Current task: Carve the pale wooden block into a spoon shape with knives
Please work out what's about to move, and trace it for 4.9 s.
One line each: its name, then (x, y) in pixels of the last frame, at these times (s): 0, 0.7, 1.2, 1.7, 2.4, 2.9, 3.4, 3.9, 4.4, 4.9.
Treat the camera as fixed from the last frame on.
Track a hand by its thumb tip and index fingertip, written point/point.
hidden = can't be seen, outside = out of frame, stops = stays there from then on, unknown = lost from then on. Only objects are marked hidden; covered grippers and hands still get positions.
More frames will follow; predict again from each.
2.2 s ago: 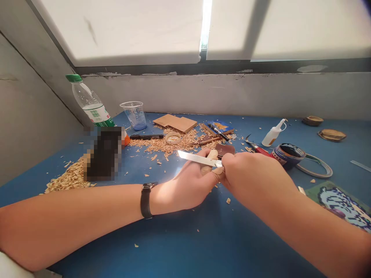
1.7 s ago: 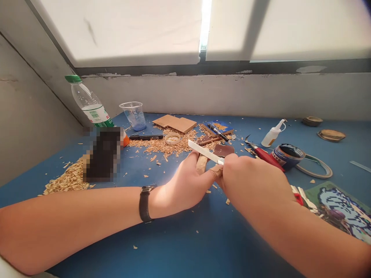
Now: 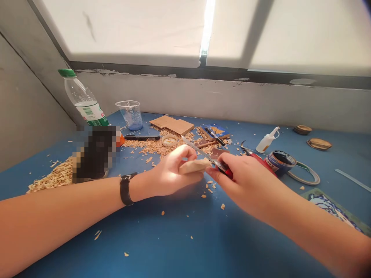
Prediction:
pale wooden block: (198, 178) (197, 176) (196, 173) (198, 174) (192, 186) (193, 191) (192, 189) (194, 192) (193, 195) (190, 198)
snap-off utility knife: (213, 161) (207, 172) (206, 180) (207, 180) (211, 173) (207, 185) (206, 182) (208, 184) (208, 188) (206, 191)
right hand: (212, 167)/(224, 178) (205, 179)/(214, 186) (202, 186)/(214, 188) (202, 193)/(213, 192) (196, 187)/(222, 190) (202, 196)/(216, 198) (200, 188)/(220, 194) (200, 205)/(217, 200) (200, 202)/(217, 200) (195, 211)/(208, 202)

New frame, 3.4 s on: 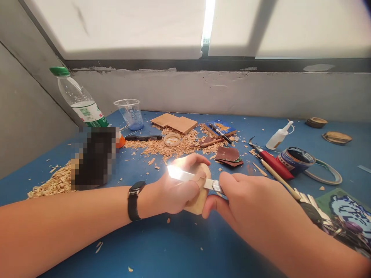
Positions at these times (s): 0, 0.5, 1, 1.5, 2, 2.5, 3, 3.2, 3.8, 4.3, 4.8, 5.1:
pale wooden block: (199, 195) (202, 199) (201, 202) (199, 207) (196, 208) (196, 213) (196, 211) (197, 216) (194, 205) (194, 212) (193, 205) (192, 205)
snap-off utility knife: (214, 185) (217, 188) (217, 192) (215, 196) (216, 191) (215, 203) (214, 203) (213, 212) (211, 197) (210, 204) (210, 195) (214, 187)
left hand: (206, 177)/(208, 168) (211, 174)/(210, 171) (209, 180)/(209, 170) (209, 189)/(211, 174) (210, 181)/(211, 178) (207, 210)/(214, 180) (208, 206)/(212, 179) (206, 217)/(214, 179) (206, 186)/(210, 175) (208, 200)/(211, 178) (203, 185)/(208, 174) (206, 170)/(204, 176)
right hand: (208, 192)/(231, 199) (209, 212)/(227, 206) (209, 208)/(228, 205) (205, 219)/(218, 209) (199, 222)/(231, 212) (206, 219)/(224, 219) (208, 219)/(224, 222) (211, 218)/(218, 229) (203, 205)/(225, 214) (206, 218)/(218, 225) (206, 206)/(227, 215) (199, 209)/(229, 209)

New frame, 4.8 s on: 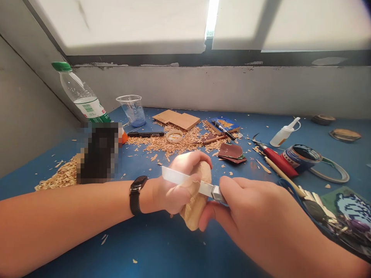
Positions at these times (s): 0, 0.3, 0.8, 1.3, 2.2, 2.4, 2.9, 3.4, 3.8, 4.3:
pale wooden block: (197, 201) (196, 201) (198, 212) (195, 209) (198, 207) (197, 216) (197, 219) (201, 216) (202, 214) (201, 224)
snap-off utility knife: (214, 192) (218, 184) (212, 202) (211, 201) (214, 195) (209, 207) (212, 206) (218, 205) (217, 201) hidden
left hand: (208, 181)/(212, 171) (210, 166)/(208, 173) (215, 196)/(214, 175) (213, 208)/(221, 179) (215, 183)/(213, 175) (214, 212)/(216, 180) (215, 210)/(222, 182) (219, 199)/(219, 178) (215, 201)/(219, 177) (220, 214)/(220, 185)
right hand: (210, 202)/(231, 212) (202, 205)/(233, 206) (212, 214)/(219, 222) (202, 210)/(215, 215) (206, 206)/(230, 217) (211, 217)/(217, 230) (208, 215)/(215, 214) (211, 214)/(227, 222) (219, 208)/(240, 226) unknown

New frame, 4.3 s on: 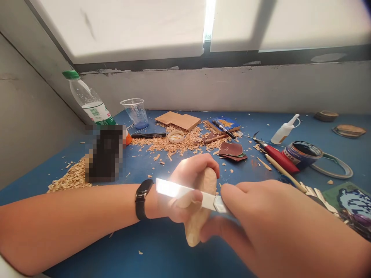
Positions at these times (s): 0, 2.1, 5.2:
pale wooden block: (199, 212) (203, 209) (191, 199)
snap-off utility knife: hidden (221, 200) (209, 193)
left hand: (216, 200)/(218, 178) (218, 194)/(221, 177) (205, 180)/(212, 175)

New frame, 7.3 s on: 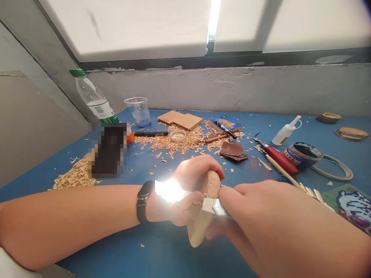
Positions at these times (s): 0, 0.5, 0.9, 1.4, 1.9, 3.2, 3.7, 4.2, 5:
pale wooden block: (202, 215) (201, 206) (203, 214) (199, 208) (200, 212) (195, 210) (201, 212) (208, 211) (205, 216)
snap-off utility knife: (215, 206) (217, 208) (218, 210) (220, 192) hidden (213, 202) (217, 206) (221, 203) (217, 212)
left hand: (215, 200)/(223, 183) (211, 183)/(221, 178) (219, 210)/(222, 184) (215, 185)/(217, 180) (217, 209)/(220, 183) (214, 204)/(213, 181) (219, 202)/(219, 180) (219, 208)/(223, 177) (217, 225)/(221, 183)

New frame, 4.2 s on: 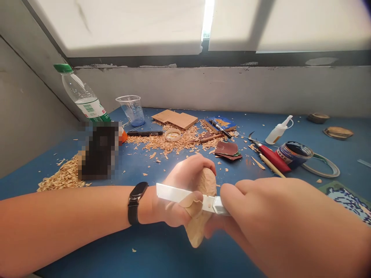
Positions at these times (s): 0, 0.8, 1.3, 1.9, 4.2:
pale wooden block: (201, 214) (197, 220) (190, 213) (187, 216) (198, 206)
snap-off utility knife: (215, 205) (211, 214) (211, 194) (204, 214) (216, 196)
left hand: (212, 211)/(217, 178) (209, 229)/(215, 184) (205, 193)/(208, 182) (205, 218)/(211, 188) (208, 184)/(213, 170)
right hand: (228, 212)/(238, 227) (220, 220)/(226, 235) (196, 216)/(228, 212) (200, 216)/(211, 220) (218, 203)/(240, 214)

